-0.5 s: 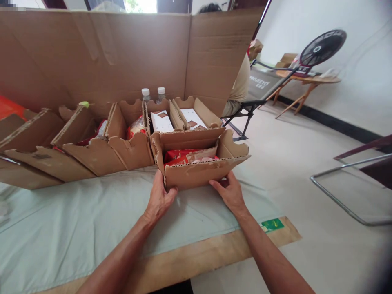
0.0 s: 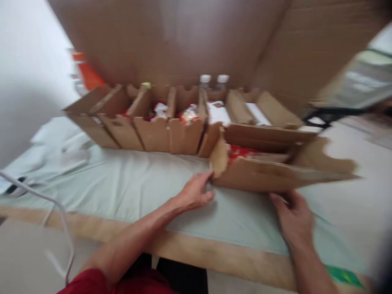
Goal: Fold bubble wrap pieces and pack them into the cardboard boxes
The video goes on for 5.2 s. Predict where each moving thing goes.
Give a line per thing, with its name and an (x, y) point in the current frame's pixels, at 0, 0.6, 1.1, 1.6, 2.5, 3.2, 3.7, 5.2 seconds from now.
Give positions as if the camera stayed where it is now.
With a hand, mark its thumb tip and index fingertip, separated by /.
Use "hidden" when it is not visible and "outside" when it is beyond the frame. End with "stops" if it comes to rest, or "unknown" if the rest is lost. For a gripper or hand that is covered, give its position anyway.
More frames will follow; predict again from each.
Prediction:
bubble wrap strip: (75, 160) (75, 160) (70, 155) (146, 206) (160, 204) (174, 221) (162, 200) (159, 197)
left hand: (211, 196)/(214, 175) (115, 195)/(124, 186) (117, 197)/(124, 189) (93, 205)/(129, 190) (158, 230)/(161, 228) (141, 188)/(143, 188) (119, 193)/(116, 180) (130, 197)/(127, 193)
right hand: (268, 193)/(277, 190) (127, 186)/(126, 187) (54, 147)/(55, 142) (145, 209)/(152, 185) (184, 195)/(196, 168) (206, 244)/(195, 237) (200, 194)/(198, 184) (188, 195)/(191, 187)

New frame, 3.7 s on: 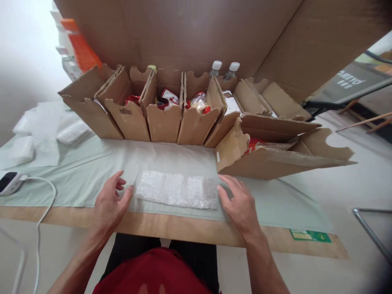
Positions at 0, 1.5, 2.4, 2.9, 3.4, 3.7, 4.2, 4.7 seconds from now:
bubble wrap strip: (178, 189) (173, 187) (182, 200) (177, 188) (178, 185) (177, 184) (181, 189) (178, 191)
left hand: (135, 185)/(129, 172) (144, 188)/(140, 184) (156, 194)/(171, 183) (166, 214)/(173, 207) (168, 198)/(171, 184) (167, 208)/(171, 194) (167, 197)/(170, 189) (168, 193)/(171, 188)
right hand: (217, 183)/(213, 173) (202, 184)/(203, 176) (194, 225)/(196, 201) (207, 220)/(204, 203) (185, 215)/(176, 202) (182, 209)/(176, 204) (185, 209)/(180, 201) (186, 205)/(183, 195)

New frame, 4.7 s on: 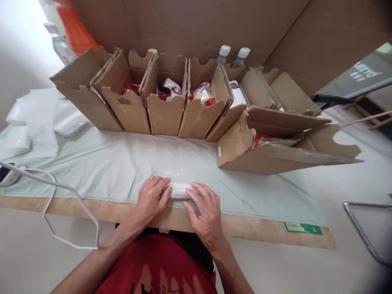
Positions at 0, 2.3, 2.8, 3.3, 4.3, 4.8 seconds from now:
cardboard box with red snack packets: (277, 147) (277, 147) (277, 147) (277, 147) (275, 162) (233, 158)
bubble wrap strip: (179, 185) (286, 137) (255, 156) (252, 152) (216, 165) (197, 169)
right hand: (187, 199)/(184, 189) (309, 119)/(312, 125) (255, 152)/(257, 156) outside (264, 187)/(263, 182) (247, 175)/(246, 164)

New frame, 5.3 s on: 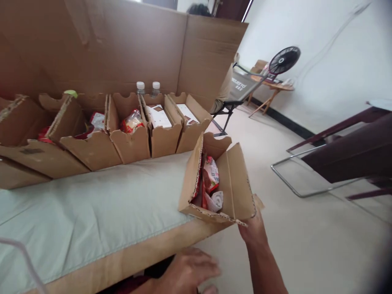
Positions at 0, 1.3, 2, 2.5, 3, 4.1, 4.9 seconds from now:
cardboard box with red snack packets: (216, 186) (220, 123) (208, 120) stops
cardboard box with white carton: (191, 121) (191, 121) (191, 121) (196, 140) (233, 192) (168, 152) (168, 152)
left hand: (210, 289)/(221, 273) (196, 221)/(205, 210) (179, 227)/(189, 215) (162, 229)/(171, 223) (186, 196)/(179, 169) (84, 230)/(87, 210) (98, 225)/(94, 206)
right hand: (235, 209)/(231, 192) (214, 144)/(212, 137) (214, 142)/(217, 134) (210, 155)/(205, 154) (248, 227)/(256, 211) unknown

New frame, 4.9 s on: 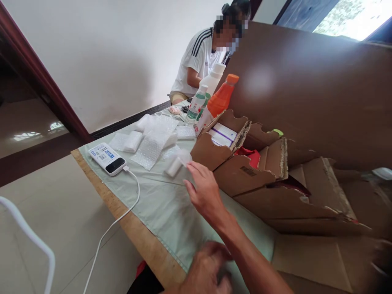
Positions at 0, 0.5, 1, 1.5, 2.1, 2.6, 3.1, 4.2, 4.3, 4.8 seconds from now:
bubble wrap strip: (178, 163) outside outside outside outside outside outside (250, 279) (249, 279) (250, 288)
left hand: (227, 283)/(234, 257) (199, 239)/(220, 237) (258, 281)/(237, 249) (228, 267)/(221, 235) outside/(239, 277) (225, 282)/(218, 252) (216, 253)/(211, 251) outside/(229, 265) outside/(229, 268) outside
right hand: (188, 178)/(183, 166) outside outside outside outside outside outside outside outside outside

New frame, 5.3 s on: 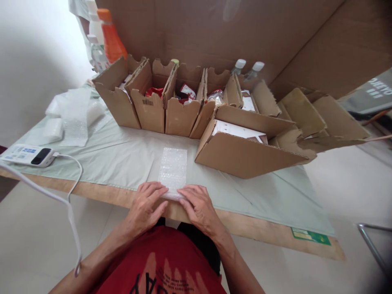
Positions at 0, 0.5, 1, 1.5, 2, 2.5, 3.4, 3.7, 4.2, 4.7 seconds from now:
cardboard box with white carton: (246, 145) (246, 145) (246, 145) (246, 145) (246, 145) (246, 145) (244, 146) (239, 159) (250, 150) (294, 182)
bubble wrap strip: (173, 173) (171, 173) (171, 174) (179, 191) (236, 188) (290, 148) (286, 145) (289, 162) (325, 151) (359, 196)
left hand: (165, 198)/(168, 190) (164, 189)/(165, 179) (160, 175)/(159, 168) (176, 187)/(174, 179) (195, 191)/(193, 184) (196, 186)/(194, 184) (226, 154)/(213, 127) (203, 166)/(194, 141) (209, 161)/(200, 126) (246, 185)/(239, 146)
right hand: (181, 196)/(175, 190) (179, 195)/(176, 188) (177, 186)/(173, 177) (188, 200)/(192, 181) (254, 197)/(250, 185) (299, 143)/(297, 146) (282, 166)/(285, 152) (282, 179)/(281, 157) (318, 174)/(312, 149) (333, 225)/(337, 207)

